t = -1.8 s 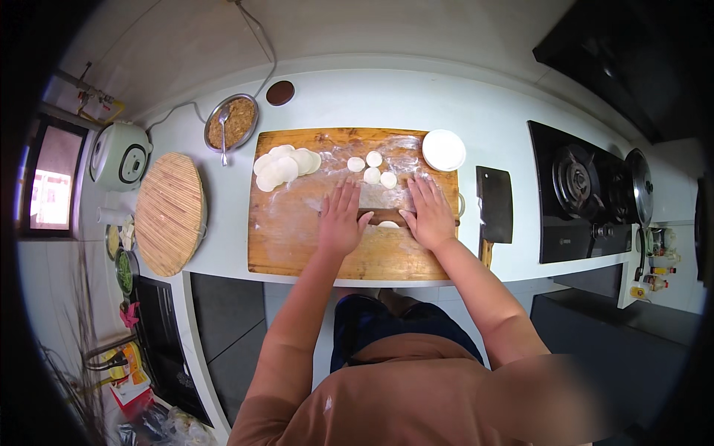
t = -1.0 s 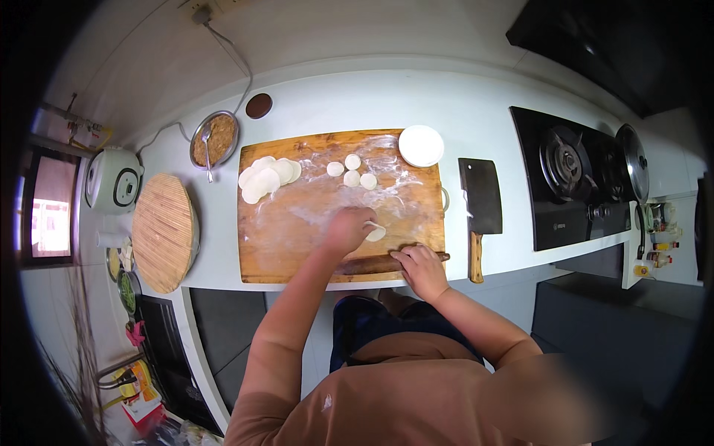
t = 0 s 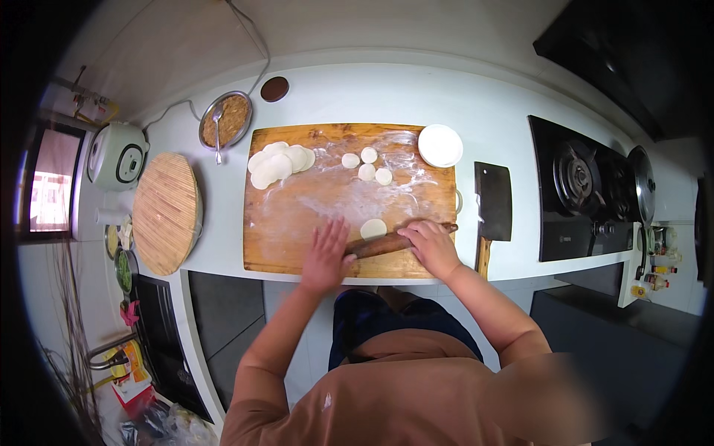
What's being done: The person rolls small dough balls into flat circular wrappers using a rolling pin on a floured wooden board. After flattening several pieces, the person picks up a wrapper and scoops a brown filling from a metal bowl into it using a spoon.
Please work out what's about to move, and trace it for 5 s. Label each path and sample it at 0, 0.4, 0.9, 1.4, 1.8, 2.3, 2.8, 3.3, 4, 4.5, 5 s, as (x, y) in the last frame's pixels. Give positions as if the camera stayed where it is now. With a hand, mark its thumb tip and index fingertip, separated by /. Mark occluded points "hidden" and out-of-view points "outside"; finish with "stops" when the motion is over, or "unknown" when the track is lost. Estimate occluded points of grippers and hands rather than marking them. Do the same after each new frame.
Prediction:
wooden rolling pin: (387, 243) (369, 217) (375, 214) (382, 254) (372, 261) (363, 224) (368, 265) (367, 264) (363, 247) (366, 272) (364, 271)
round white dough piece: (374, 230) (374, 229) (375, 227) (377, 230) (359, 239) (359, 236) (361, 240) (359, 244) (359, 240) (361, 242) (289, 171)
left hand: (354, 260)/(349, 225) (351, 232)/(330, 201) (359, 224)/(343, 192) (376, 246)/(381, 222) (345, 266)/(337, 235) (340, 216)/(329, 187) (357, 247)/(362, 231) (336, 250)/(328, 235) (339, 233)/(332, 211) (356, 234)/(351, 230) (296, 175)/(296, 161)
right hand: (412, 249)/(400, 231) (378, 213)/(376, 178) (389, 204)/(395, 171) (401, 262)/(391, 244) (392, 269)/(382, 250) (375, 217)/(381, 183) (389, 269)/(376, 254) (389, 270)/(378, 253) (377, 257)/(380, 222) (388, 275)/(376, 259) (389, 273)/(375, 257)

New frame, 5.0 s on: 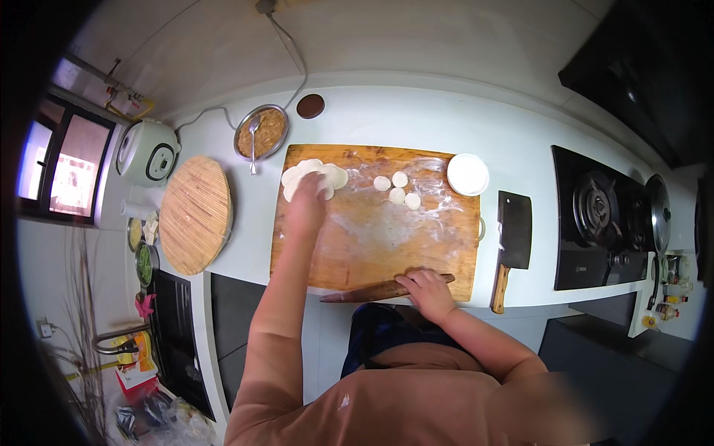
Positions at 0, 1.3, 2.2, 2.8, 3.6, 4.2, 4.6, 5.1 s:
wooden rolling pin: (386, 290) (387, 232) (395, 276) (380, 256) (381, 256) (393, 289) (403, 275) (391, 240)
round white dough piece: (382, 183) (385, 241) (384, 249) (374, 262) (375, 259) (385, 253) (396, 253) (396, 250)
left hand: (328, 193)/(329, 179) (369, 232)/(355, 203) (379, 253)/(382, 247) (358, 257)/(347, 228) (363, 248)/(355, 224) (383, 255)/(383, 250) (366, 270)/(369, 253) (374, 253)/(355, 223)
right hand: (411, 293)/(399, 278) (399, 232)/(404, 202) (415, 283)/(403, 268) (390, 254)/(386, 226) (392, 257)/(396, 223) (413, 295)/(401, 278) (422, 284)/(413, 265) (402, 235)/(399, 203)

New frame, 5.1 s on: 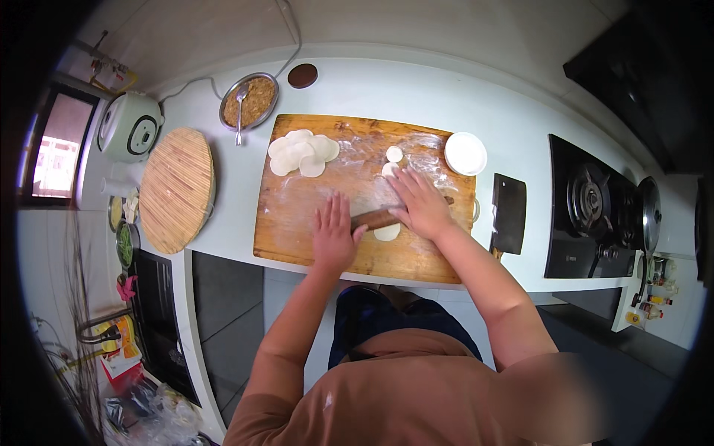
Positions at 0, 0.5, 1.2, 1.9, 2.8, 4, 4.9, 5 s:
wooden rolling pin: (383, 217) (388, 218) (398, 250) (407, 253) (401, 241) (392, 225) (394, 249) (390, 249)
round white dough piece: (387, 229) (389, 229) (393, 253) (393, 222) (393, 222) (400, 227) (389, 212) (368, 204)
left hand: (363, 231)/(345, 198) (371, 228)/(355, 200) (391, 243)/(385, 240) (359, 240)/(359, 224) (378, 266)/(369, 232) (370, 236)/(358, 206) (384, 214)/(383, 212) (359, 198)/(359, 195)
right hand: (394, 212)/(393, 179) (403, 213)/(405, 179) (418, 258)/(412, 241) (431, 264)/(425, 244) (421, 253)/(418, 222) (408, 226)/(410, 189) (421, 267)/(419, 247) (422, 266)/(419, 247)

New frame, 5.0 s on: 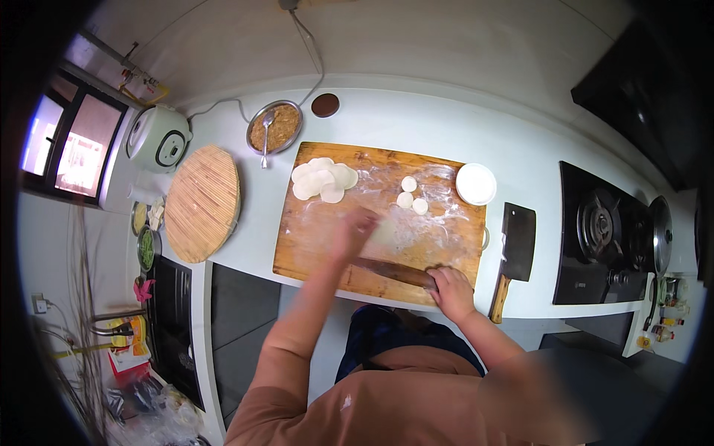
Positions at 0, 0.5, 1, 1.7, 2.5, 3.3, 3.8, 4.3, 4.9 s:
wooden rolling pin: (403, 273) (409, 274) (413, 266) (404, 260) (423, 278) (416, 284) (410, 280) (406, 271) (404, 272)
round white dough piece: (383, 230) (325, 183) stops
round white dough piece: (404, 200) (403, 199) (403, 247) (403, 245) (420, 265) (419, 264) (405, 266) stops
left hand: (375, 224)/(375, 221) (401, 226)/(406, 203) (375, 269)/(379, 240) (388, 258)/(383, 235) (394, 280)/(398, 258) (412, 270)/(421, 257) (382, 273)/(382, 250) (381, 276)/(380, 243) (384, 277)/(376, 250)
right hand: (432, 291)/(430, 272) (431, 290)/(429, 270) (438, 276)/(430, 257) (422, 275)/(423, 247) (441, 291)/(438, 271) (433, 299)/(433, 276) (426, 294)/(425, 271) (417, 284)/(427, 251) (418, 284)/(421, 253)

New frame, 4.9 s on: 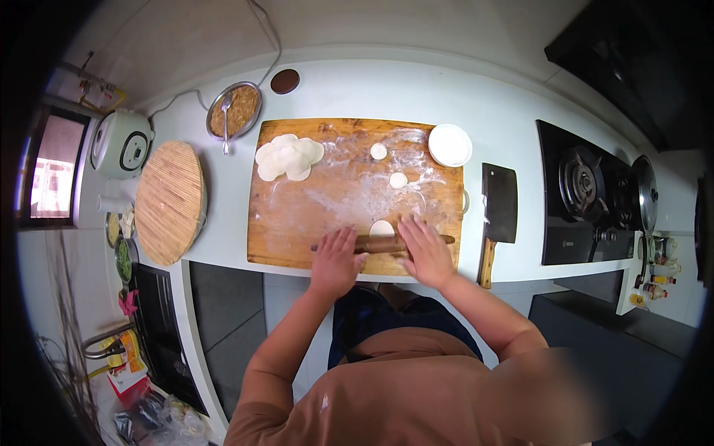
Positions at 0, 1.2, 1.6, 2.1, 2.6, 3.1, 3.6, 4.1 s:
wooden rolling pin: (383, 244) (395, 253) (389, 233) (395, 261) (386, 225) (392, 228) (386, 267) (387, 263)
round white dough piece: (382, 233) (390, 237) (389, 235) (389, 241) (389, 239) (387, 241) (389, 239) (320, 185)
left hand: (362, 252)/(352, 225) (371, 281)/(362, 245) (362, 242)/(353, 211) (371, 267)/(367, 236) (368, 225)/(360, 195) (376, 222)/(371, 195) (388, 228)/(384, 221) (316, 184)/(317, 175)
right hand: (399, 256)/(399, 223) (413, 271)/(413, 236) (405, 231)/(411, 199) (420, 270)/(411, 251) (405, 222)/(414, 191) (410, 228)/(425, 195) (413, 273)/(404, 255) (415, 270)/(405, 252)

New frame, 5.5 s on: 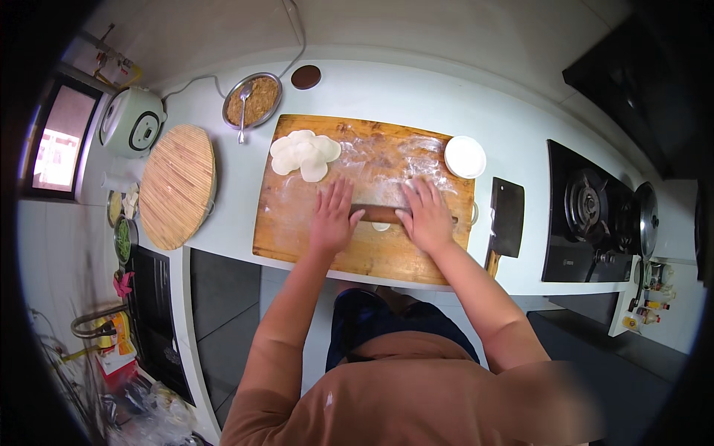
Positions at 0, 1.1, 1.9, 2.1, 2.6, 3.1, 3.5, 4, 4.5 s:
wooden rolling pin: (384, 214) (401, 260) (413, 264) (410, 263) (411, 229) (404, 232) (401, 231) (412, 225) (403, 258)
round white dough piece: (380, 223) (387, 226) (422, 209) (404, 222) (404, 222) (403, 220) (403, 219) (406, 222) (405, 226)
left hand: (359, 214)/(349, 184) (384, 223)/(386, 214) (427, 234)/(436, 201) (397, 249)/(413, 219) (381, 237)/(377, 200) (374, 239)/(370, 202) (373, 235)/(371, 198) (393, 223)/(390, 195) (401, 218)/(401, 212)
right hand: (400, 214)/(407, 186) (423, 270)/(417, 252) (432, 271)/(426, 255) (430, 272)/(424, 255) (427, 239)/(430, 213) (411, 253)/(424, 218) (409, 250)/(427, 214) (423, 237)/(441, 206) (420, 269)/(416, 251)

